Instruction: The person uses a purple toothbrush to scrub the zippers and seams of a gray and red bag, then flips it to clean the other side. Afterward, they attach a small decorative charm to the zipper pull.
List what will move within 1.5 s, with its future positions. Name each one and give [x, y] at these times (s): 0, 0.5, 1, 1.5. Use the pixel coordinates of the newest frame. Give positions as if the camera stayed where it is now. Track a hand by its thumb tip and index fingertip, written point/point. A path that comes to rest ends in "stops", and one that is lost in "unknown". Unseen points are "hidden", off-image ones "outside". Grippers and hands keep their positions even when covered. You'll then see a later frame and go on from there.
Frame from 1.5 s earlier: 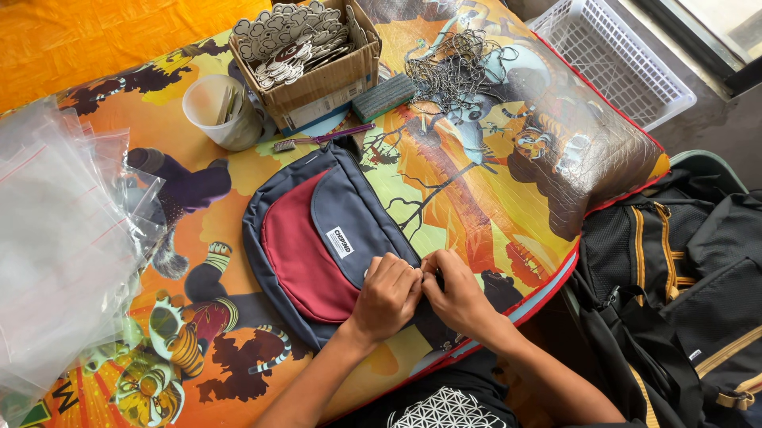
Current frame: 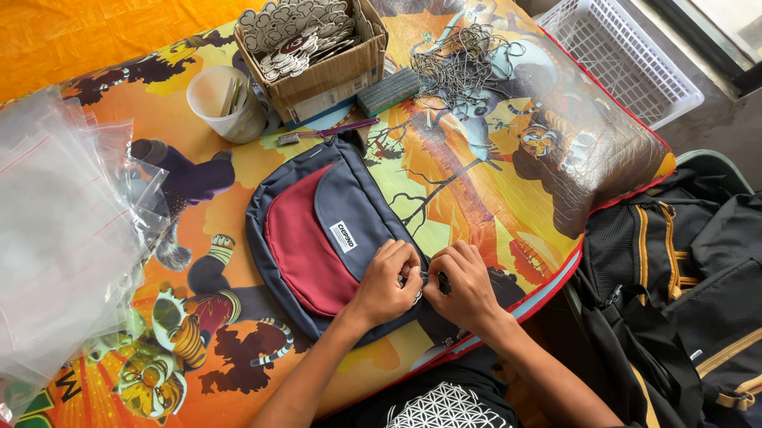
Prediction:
gray and red bag: [329, 235] [329, 241] [337, 260] [394, 245]
white and brown charm tag: [417, 281] [393, 277] [397, 296] [343, 286]
left hand: [419, 269]/[414, 274] [424, 314]/[422, 313] [396, 386]/[388, 329] [322, 315]/[302, 272]
right hand: [435, 273]/[434, 276] [394, 232]/[404, 221] [307, 217]/[302, 162] [466, 224]/[499, 237]

